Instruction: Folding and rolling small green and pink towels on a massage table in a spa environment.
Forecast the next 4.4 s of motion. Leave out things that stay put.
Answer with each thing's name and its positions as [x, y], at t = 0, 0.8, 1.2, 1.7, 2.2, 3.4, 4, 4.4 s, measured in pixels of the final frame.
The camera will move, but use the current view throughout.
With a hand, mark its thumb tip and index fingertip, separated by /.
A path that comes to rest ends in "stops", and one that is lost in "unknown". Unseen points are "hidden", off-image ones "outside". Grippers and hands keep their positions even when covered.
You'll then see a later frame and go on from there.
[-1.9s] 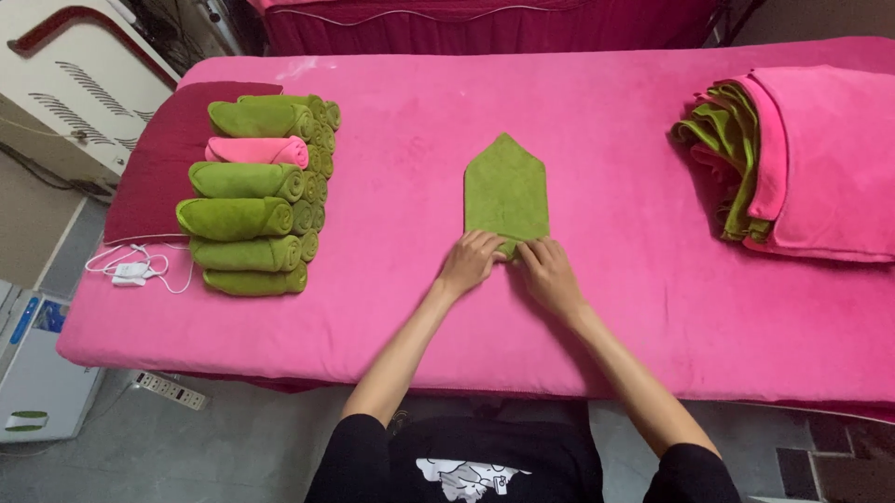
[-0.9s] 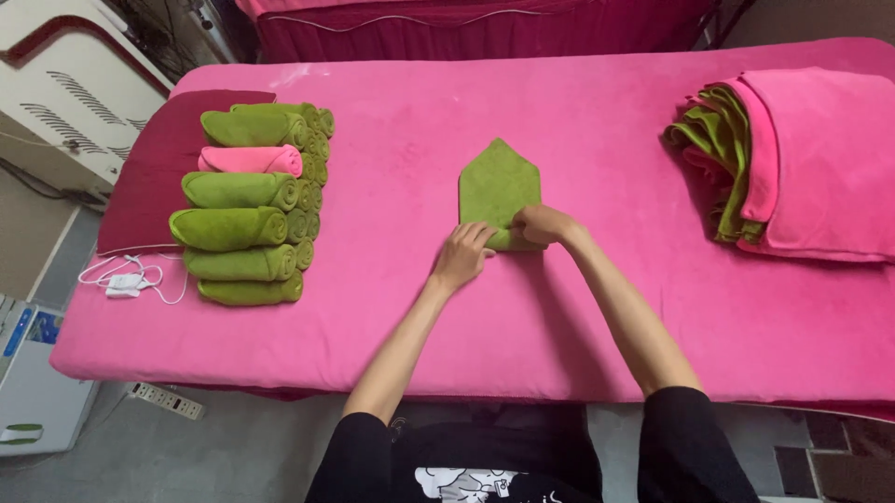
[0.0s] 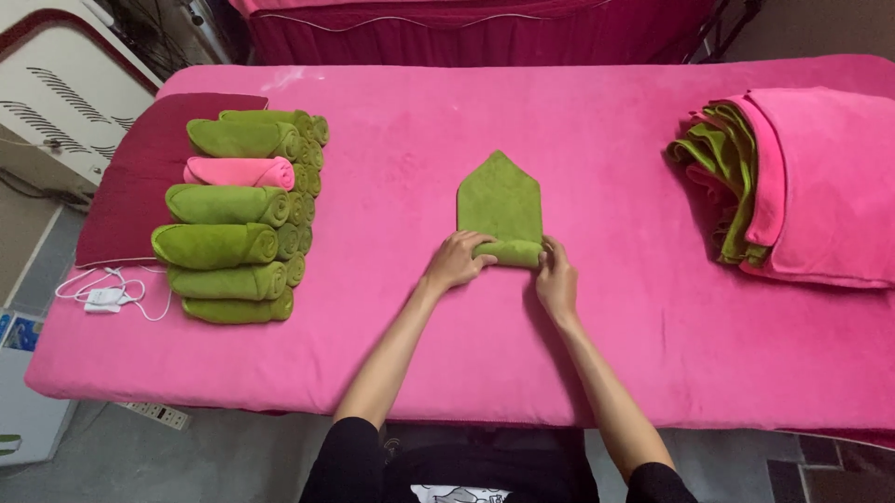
green towel: [499, 214] [496, 205] [494, 199] [490, 194] [495, 192] [501, 167] [491, 174] [510, 214]
left hand: [497, 262]/[496, 243] [471, 233]/[472, 225] [480, 240]/[477, 217] [472, 214]/[473, 202] [472, 224]/[469, 191] [452, 162]/[446, 163] [494, 189]/[484, 141] [512, 234]/[516, 202]
right hand: [543, 253]/[545, 233] [495, 226]/[500, 226] [495, 208]/[505, 220] [487, 209]/[494, 208] [489, 189]/[496, 195] [487, 145]/[494, 141] [505, 139]/[501, 155] [542, 198]/[547, 196]

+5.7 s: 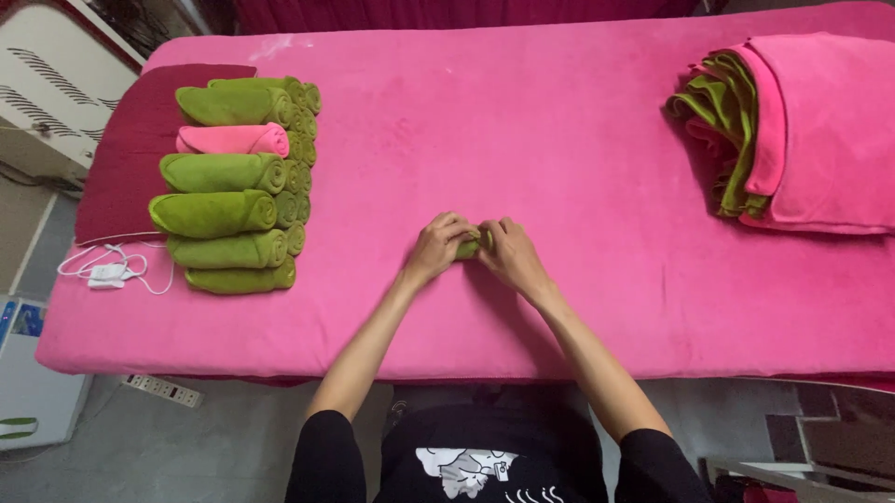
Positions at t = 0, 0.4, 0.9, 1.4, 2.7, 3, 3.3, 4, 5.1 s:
green towel: [471, 243] [475, 243] [480, 241] [480, 244] [479, 246] [491, 242] [489, 243] [492, 288] [492, 264]
left hand: [471, 234]/[475, 234] [470, 249]/[472, 246] [474, 246]/[477, 239] [484, 237]/[482, 226] [484, 255]/[473, 213] [484, 261]/[487, 233] [478, 267]/[487, 234] [487, 299]/[493, 264] [489, 290]/[495, 245]
right hand: [480, 252]/[481, 223] [485, 252]/[484, 238] [491, 251]/[483, 237] [491, 242]/[490, 239] [490, 256]/[484, 239] [493, 256]/[496, 231] [495, 249]/[500, 220] [506, 306]/[509, 272] [513, 269]/[525, 245]

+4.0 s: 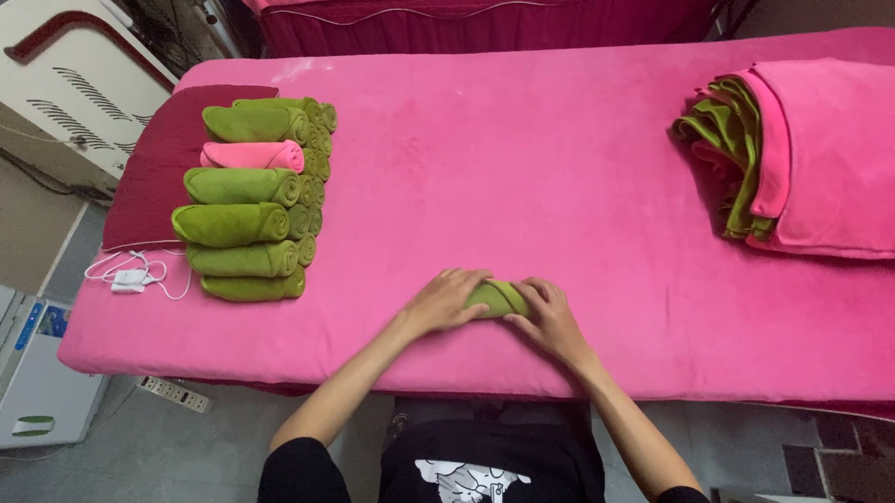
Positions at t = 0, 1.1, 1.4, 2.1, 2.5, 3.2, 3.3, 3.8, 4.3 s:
green towel: [492, 299] [491, 275] [486, 271] [489, 266] [485, 267] [483, 260] [473, 235] [261, 74] [262, 95]
left hand: [488, 310]/[494, 276] [490, 301]/[497, 257] [334, 124]/[325, 97] [285, 104]/[239, 103] [506, 291]/[503, 243] [499, 280]/[507, 238] [480, 255]/[494, 211] [275, 99]/[285, 53] [269, 109]/[286, 79]
right hand: [507, 317]/[510, 284] [514, 281]/[526, 257] [519, 281]/[533, 257] [521, 274]/[535, 253] [515, 276]/[527, 257] [559, 257]/[548, 248] [562, 257]/[551, 247] [552, 260]/[552, 250] [550, 259]/[550, 249]

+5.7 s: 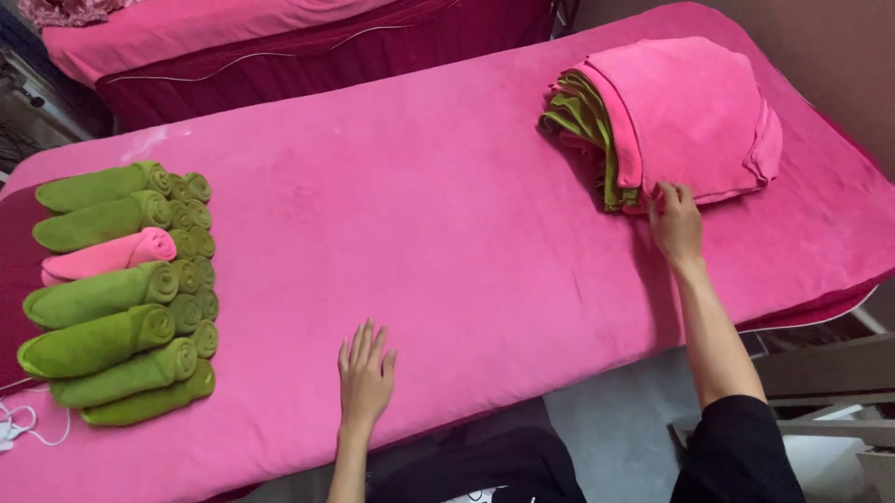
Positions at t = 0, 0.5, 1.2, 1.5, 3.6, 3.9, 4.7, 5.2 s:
pink towel: [685, 117] [691, 117] [714, 95] [687, 258] [387, 153] [394, 270] [354, 201] [411, 320]
left hand: [394, 352]/[386, 326] [395, 351]/[388, 326] [426, 290]/[416, 262] [603, 219]/[526, 109] outside [244, 144]/[236, 131] [149, 316]/[177, 287] outside
right hand: [653, 195]/[659, 182] [644, 201]/[651, 197] outside [607, 129]/[612, 104] outside [463, 106]/[462, 118] [583, 214]/[562, 196] [549, 445]/[565, 445]

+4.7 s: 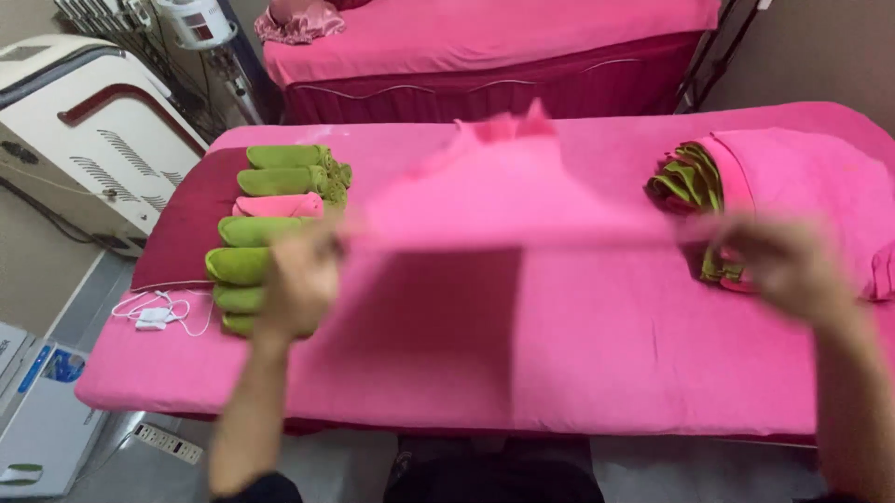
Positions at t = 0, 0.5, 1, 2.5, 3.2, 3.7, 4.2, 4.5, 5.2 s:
pink towel: [503, 196] [497, 322] [505, 318] [493, 255] [514, 242] [520, 311] [540, 294] [518, 295] [510, 273]
left hand: [336, 241]/[360, 227] [373, 457]/[383, 461] [467, 331]/[469, 333] [409, 189]/[410, 179] [366, 185]/[358, 183] [366, 234]/[362, 232] [380, 267]/[366, 264] [417, 206]/[417, 197] [423, 265]/[423, 267]
right hand: [695, 249]/[678, 231] [603, 471]/[618, 481] [590, 333]/[582, 331] [566, 184]/[569, 170] [670, 192]/[690, 182] [695, 241]/[712, 233] [710, 266]/[736, 256] [623, 211]/[630, 200] [485, 231]/[480, 219]

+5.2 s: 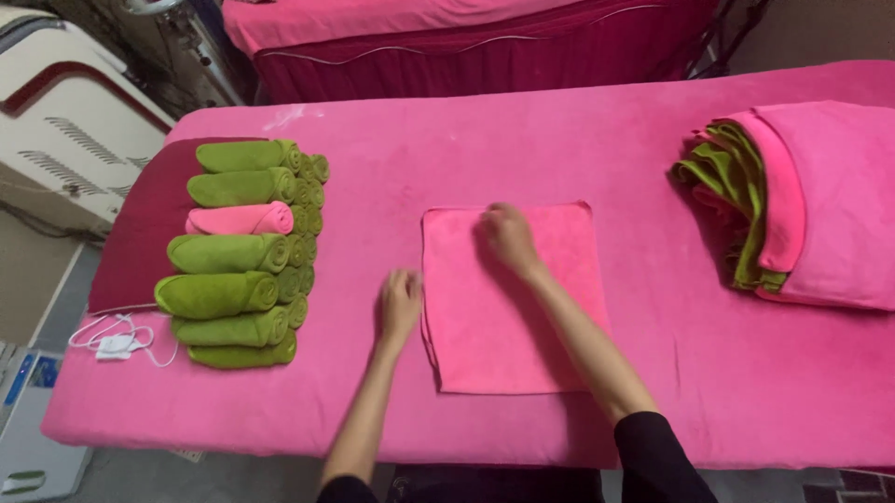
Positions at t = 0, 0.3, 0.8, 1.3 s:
left hand: [418, 275]/[418, 275] [443, 374]/[442, 369] [469, 377]/[459, 372] [444, 384]/[430, 353]
right hand: [488, 227]/[481, 214] [437, 236]/[434, 224] [438, 236]/[435, 214] [437, 235]/[434, 212]

